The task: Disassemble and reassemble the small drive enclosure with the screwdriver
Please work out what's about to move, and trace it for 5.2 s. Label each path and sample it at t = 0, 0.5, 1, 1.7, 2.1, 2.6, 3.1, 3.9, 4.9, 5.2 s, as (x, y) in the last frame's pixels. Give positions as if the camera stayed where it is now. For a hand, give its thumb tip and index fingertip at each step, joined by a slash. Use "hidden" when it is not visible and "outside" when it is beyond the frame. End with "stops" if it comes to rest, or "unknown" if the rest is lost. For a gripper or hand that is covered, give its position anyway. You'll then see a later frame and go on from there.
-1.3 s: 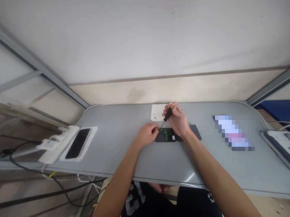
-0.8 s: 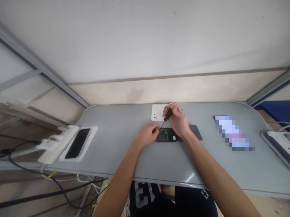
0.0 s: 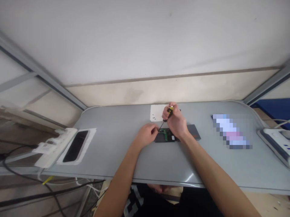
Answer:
left hand: (156, 130)/(159, 131) (156, 129)/(159, 132) (156, 130)/(159, 132) (156, 129)/(158, 132) (157, 125)/(159, 121) (157, 126)/(161, 121) (158, 127)/(162, 123) (159, 125)/(154, 132) (157, 129)/(160, 132) (157, 129)/(159, 132)
right hand: (175, 103)/(170, 108) (176, 103)/(171, 108) (174, 104)/(171, 108) (172, 105)/(168, 110) (174, 102)/(167, 110) (174, 104)/(169, 110) (173, 105)/(169, 110) (171, 109)/(167, 114) (170, 110)/(168, 112) (170, 105)/(164, 109)

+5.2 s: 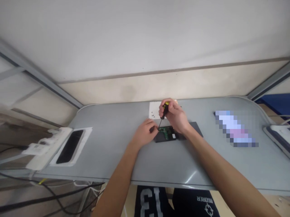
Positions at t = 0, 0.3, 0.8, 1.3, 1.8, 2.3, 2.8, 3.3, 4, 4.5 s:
black and yellow screwdriver: (165, 111) (162, 112) (164, 111) (167, 108) (179, 106) (165, 112) (165, 109) (166, 108) (168, 108) (168, 108)
left hand: (155, 128)/(158, 131) (156, 130)/(156, 132) (155, 130)/(155, 132) (154, 130)/(154, 132) (154, 128)/(155, 132) (154, 128)/(156, 130) (155, 129)/(157, 131) (154, 128)/(156, 131) (156, 127)/(161, 125) (156, 127)/(159, 129)
right hand: (169, 101)/(163, 106) (166, 102)/(165, 108) (169, 100)/(168, 105) (171, 99)/(168, 106) (190, 94)/(184, 101) (171, 102)/(168, 108) (172, 98)/(170, 103) (172, 97)/(169, 103) (171, 98)/(170, 105) (175, 97)/(168, 105)

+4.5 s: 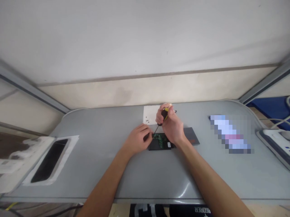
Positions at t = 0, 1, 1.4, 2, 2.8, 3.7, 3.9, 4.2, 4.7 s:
black and yellow screwdriver: (164, 115) (159, 120) (164, 116) (161, 116) (160, 118) (162, 118) (161, 118) (161, 118) (165, 115)
right hand: (170, 104)/(163, 111) (165, 109)/(161, 113) (170, 104)/(167, 109) (166, 105)/(163, 111) (163, 108)/(161, 111) (168, 105)/(160, 114) (167, 106)/(160, 114) (167, 107)/(160, 114) (172, 104)/(165, 112)

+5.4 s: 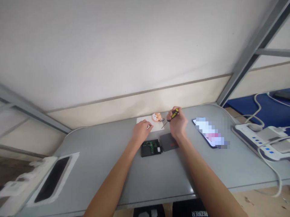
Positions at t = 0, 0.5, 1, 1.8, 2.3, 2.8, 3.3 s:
black and yellow screwdriver: (173, 116) (176, 113) (174, 118) (173, 136) (164, 132) stops
green circuit board: (152, 146) (155, 146) (151, 143) (156, 162) (156, 162) (157, 163) (157, 158)
black enclosure tray: (150, 148) (152, 146) (147, 145) (145, 148) (145, 143) (141, 141) (141, 141)
dark gray enclosure cover: (169, 142) (169, 142) (169, 142) (168, 142) (162, 139) stops
left hand: (152, 126)/(151, 128) (158, 151)/(157, 136) (153, 150)/(152, 135) (143, 148)/(147, 143) (139, 139)/(143, 139) (158, 160)/(159, 155) (150, 145)/(153, 144)
right hand: (180, 106)/(175, 111) (184, 105)/(177, 110) (177, 110)/(172, 116) (169, 144)/(166, 139) (160, 136)/(160, 133) (161, 133)/(161, 131) (162, 132)/(161, 133)

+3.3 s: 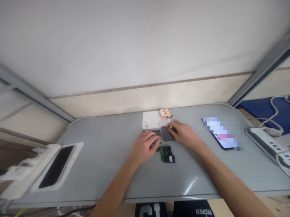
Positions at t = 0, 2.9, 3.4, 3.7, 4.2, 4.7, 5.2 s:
black and yellow screwdriver: (174, 128) hidden hidden hidden (185, 129) (180, 131) (181, 129)

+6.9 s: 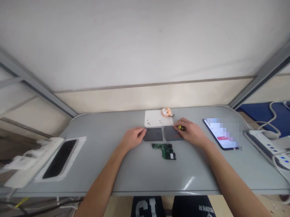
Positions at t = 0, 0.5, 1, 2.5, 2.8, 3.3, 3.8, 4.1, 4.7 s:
black and yellow screwdriver: (183, 128) (177, 150) (178, 158) (169, 130) (190, 121) (181, 116) (176, 117) (176, 116) (179, 117)
green circuit board: (166, 151) (162, 153) (164, 152) (156, 134) (158, 134) (159, 132) stops
left hand: (145, 131)/(141, 138) (142, 129)/(140, 135) (141, 131)/(144, 130) (144, 133)/(146, 133) (156, 136)/(157, 127) (162, 143)/(164, 130) (162, 143)/(164, 131) (162, 143)/(164, 132) (162, 144)/(162, 134)
right hand: (177, 128)/(175, 130) (172, 149)/(168, 148) (171, 162)/(167, 156) (164, 131)/(160, 128) (195, 111)/(185, 116) (186, 109)/(181, 117) (179, 110)/(176, 117) (179, 110)/(176, 117) (184, 107)/(179, 115)

